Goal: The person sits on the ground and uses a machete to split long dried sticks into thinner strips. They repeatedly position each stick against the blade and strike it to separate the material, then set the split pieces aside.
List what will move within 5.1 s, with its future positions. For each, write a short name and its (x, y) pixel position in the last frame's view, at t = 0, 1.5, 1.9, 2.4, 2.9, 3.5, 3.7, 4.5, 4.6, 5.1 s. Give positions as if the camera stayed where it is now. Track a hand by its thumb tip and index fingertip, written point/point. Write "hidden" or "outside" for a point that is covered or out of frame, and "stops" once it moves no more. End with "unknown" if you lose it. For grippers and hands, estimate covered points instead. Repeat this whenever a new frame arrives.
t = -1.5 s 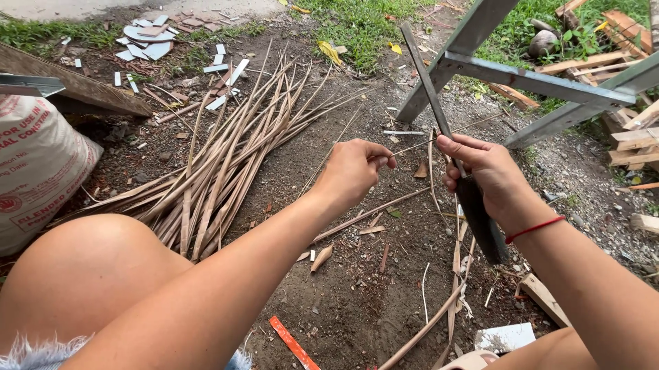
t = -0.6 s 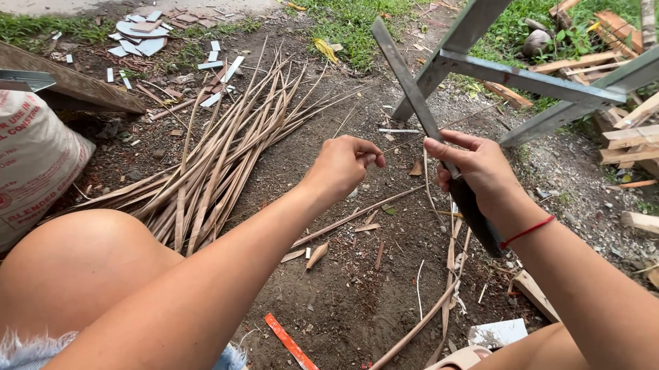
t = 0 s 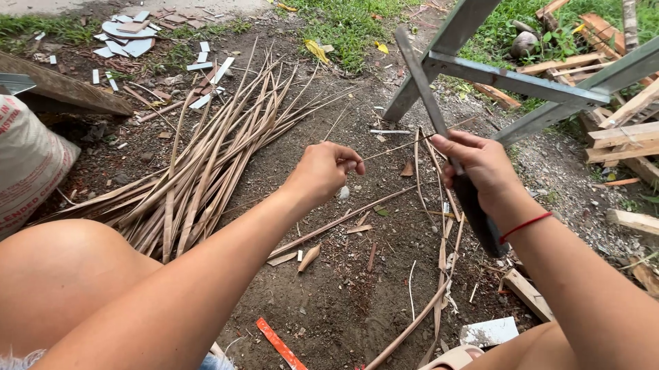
machete with black handle: (449, 147) (385, 200) (371, 189) (349, 189) (331, 210) (326, 214) (320, 202) (329, 202) (331, 199) (292, 159)
thin palm midrib stick: (404, 146) (328, 90) (355, 150) (322, 113) (306, 147) (316, 151) stops
dried palm leaflet with midrib: hidden hidden hidden hidden hidden hidden (177, 206) (140, 115) (138, 104) (204, 52)
left hand: (354, 163)/(362, 175) (334, 115)/(340, 114) (347, 216)/(352, 205) (293, 172)/(294, 172) (276, 191)/(276, 189) (204, 235)/(189, 235) (204, 247)/(187, 245) (157, 172)/(162, 174) (152, 162)/(158, 166) (207, 139)/(210, 143)
right hand: (440, 143)/(438, 137) (362, 199)/(381, 158) (350, 182)/(377, 167) (334, 176)/(345, 173) (320, 206)/(323, 206) (312, 213)/(319, 205) (308, 203)/(308, 202) (313, 200)/(315, 199) (315, 199)/(316, 196) (268, 159)/(272, 165)

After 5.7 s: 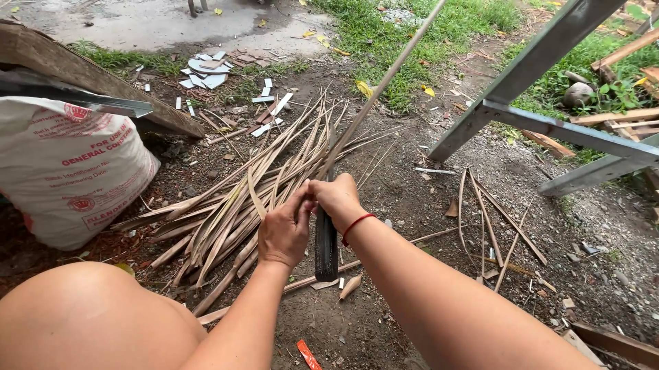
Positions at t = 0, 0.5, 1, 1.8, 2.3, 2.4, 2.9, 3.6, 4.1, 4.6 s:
machete with black handle: (328, 195) (344, 181) (364, 182) (397, 176) (467, 148) (488, 129) (511, 148) (452, 165) (448, 173) (440, 178)
dried palm leaflet with midrib: (376, 95) (375, 91) (358, 79) (391, 58) (417, 80) (415, 76) (414, 95) (471, 117) stops
left hand: (305, 197)/(310, 188) (300, 221)/(306, 205) (321, 211)/(326, 209) (381, 150)/(382, 152) (389, 140)/(404, 145) (388, 141)/(403, 146) (387, 151)/(401, 163) (429, 172)/(437, 185) (429, 177)/(435, 193) (423, 175)/(431, 191)
right hand: (308, 183)/(309, 191) (333, 166)/(341, 167) (341, 182)/(368, 158) (369, 193)/(431, 143) (469, 146)/(455, 144) (495, 128)/(469, 147) (535, 131)/(484, 146) (463, 160)/(440, 188) (453, 170)/(439, 195) (445, 176)/(429, 190)

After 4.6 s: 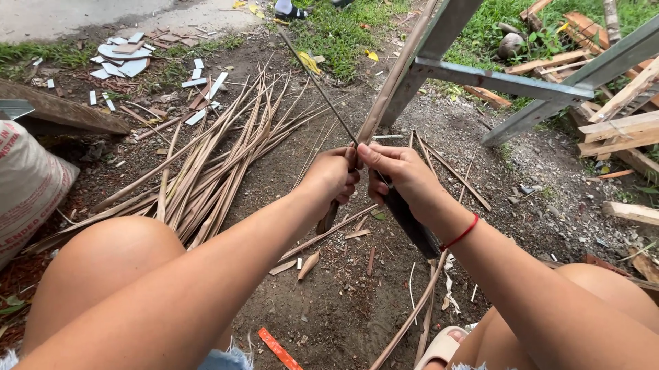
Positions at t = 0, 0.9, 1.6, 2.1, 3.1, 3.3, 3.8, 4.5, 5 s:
machete with black handle: (360, 149) (374, 172) (361, 168) (351, 178) (388, 157) (398, 156) (381, 172) (360, 164) (365, 152)
dried palm leaflet with midrib: (391, 84) (404, 103) (401, 106) (397, 110) (397, 120) (403, 121) (385, 135) (387, 134) (411, 126)
left hand: (351, 149)/(360, 163) (361, 178)/(366, 189) (354, 178)/(354, 186) (343, 185)/(339, 191) (362, 195)/(371, 200) (353, 207)/(360, 218) (308, 245)/(302, 259) (280, 222)/(279, 221) (285, 214)/(284, 214)
right hand: (363, 146)/(352, 163) (372, 161)/(353, 175) (361, 179)/(352, 177) (356, 194)/(359, 177) (386, 170)/(389, 144) (394, 165)/(396, 139) (371, 186)/(371, 155) (352, 196)/(382, 137) (358, 191)/(393, 137)

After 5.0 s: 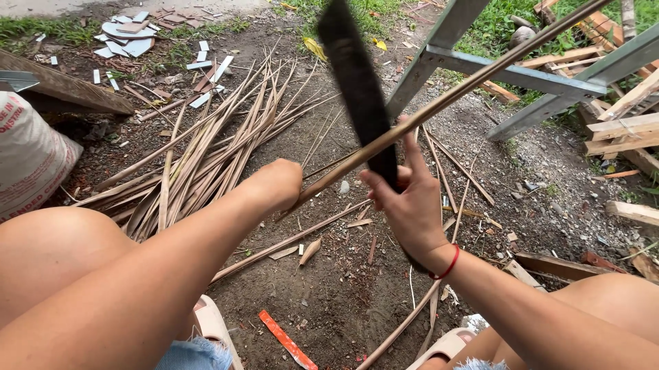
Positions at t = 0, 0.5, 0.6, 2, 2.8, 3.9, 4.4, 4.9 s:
machete with black handle: (377, 139) (417, 160) (414, 159) (441, 158) (483, 168) outside (490, 171) (442, 167)
dried palm leaflet with midrib: (422, 115) (445, 127) (438, 128) (359, 149) (416, 158) (197, 164) (432, 129) (437, 144)
narrow dried leaf strip: hidden hidden hidden hidden (331, 196) (363, 258) stops
left hand: (292, 200)/(291, 200) (315, 173)/(321, 177) (303, 173)/(308, 180) (312, 153)/(312, 156) (336, 174)/(335, 175) (253, 158)/(245, 155) (381, 151)/(382, 155) (397, 163)/(395, 164)
right hand: (368, 178)/(405, 124) (400, 162)/(412, 148) (398, 164)/(409, 143) (421, 150)/(440, 138) (467, 155)/(485, 140) outside (477, 132)/(463, 130) (424, 147)/(428, 143)

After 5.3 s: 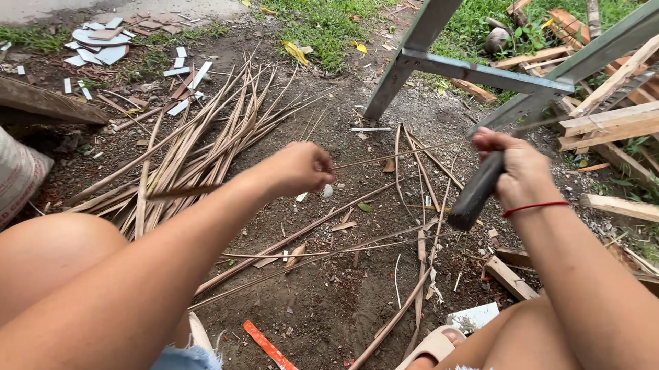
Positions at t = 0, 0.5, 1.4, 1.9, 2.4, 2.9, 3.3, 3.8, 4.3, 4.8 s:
machete with black handle: (494, 159) (467, 156) (468, 154) (478, 153) (374, 178) (374, 171) (361, 158) (360, 154) (398, 149) (368, 146)
dried palm leaflet with midrib: (412, 152) (397, 156) (437, 147) (421, 96) (412, 116) stops
left hand: (331, 180)/(330, 181) (336, 170)/(336, 179) (352, 163)/(351, 183) (335, 156)/(339, 174) (347, 154)/(352, 174) (356, 162)/(346, 175) (346, 161)/(355, 164) (349, 159)/(354, 169) (337, 161)/(347, 172) (349, 157)/(357, 163)
right hand: (484, 133)/(486, 133) (445, 140)/(447, 143) (444, 141)/(444, 143) (476, 140)/(465, 147) (369, 190)/(402, 123) (367, 157)/(367, 181) (355, 159)/(350, 166) (354, 170)/(356, 159) (388, 152)/(383, 145) (364, 163)/(366, 144)

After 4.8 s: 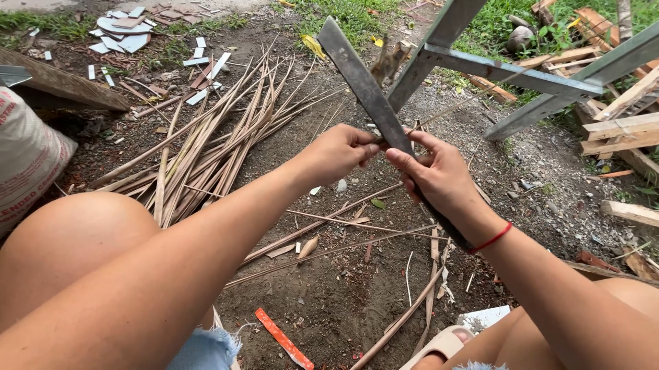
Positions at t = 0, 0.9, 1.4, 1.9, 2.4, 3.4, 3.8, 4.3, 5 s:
machete with black handle: (396, 139) (458, 129) (463, 136) (465, 128) (489, 124) (436, 128) (480, 120) (460, 118) (475, 119)
dried palm leaflet with midrib: (443, 111) (448, 118) (442, 129) (441, 122) (442, 117) (449, 117) (454, 117) (442, 107) (448, 113)
left hand: (375, 149)/(382, 156) (360, 155)/(371, 162) (341, 162)/(350, 173) (333, 151)/(339, 164) (335, 152)/(344, 154) (365, 145)/(377, 135) (355, 143)/(367, 136) (352, 138)/(362, 130) (346, 136)/(357, 129)
right hand: (392, 155)/(393, 137) (449, 132)/(449, 117) (451, 138)/(457, 123) (455, 134)/(465, 118) (480, 120)/(480, 112) (426, 137)/(429, 123) (470, 119)/(469, 116) (452, 123)/(455, 115) (469, 119)/(467, 114)

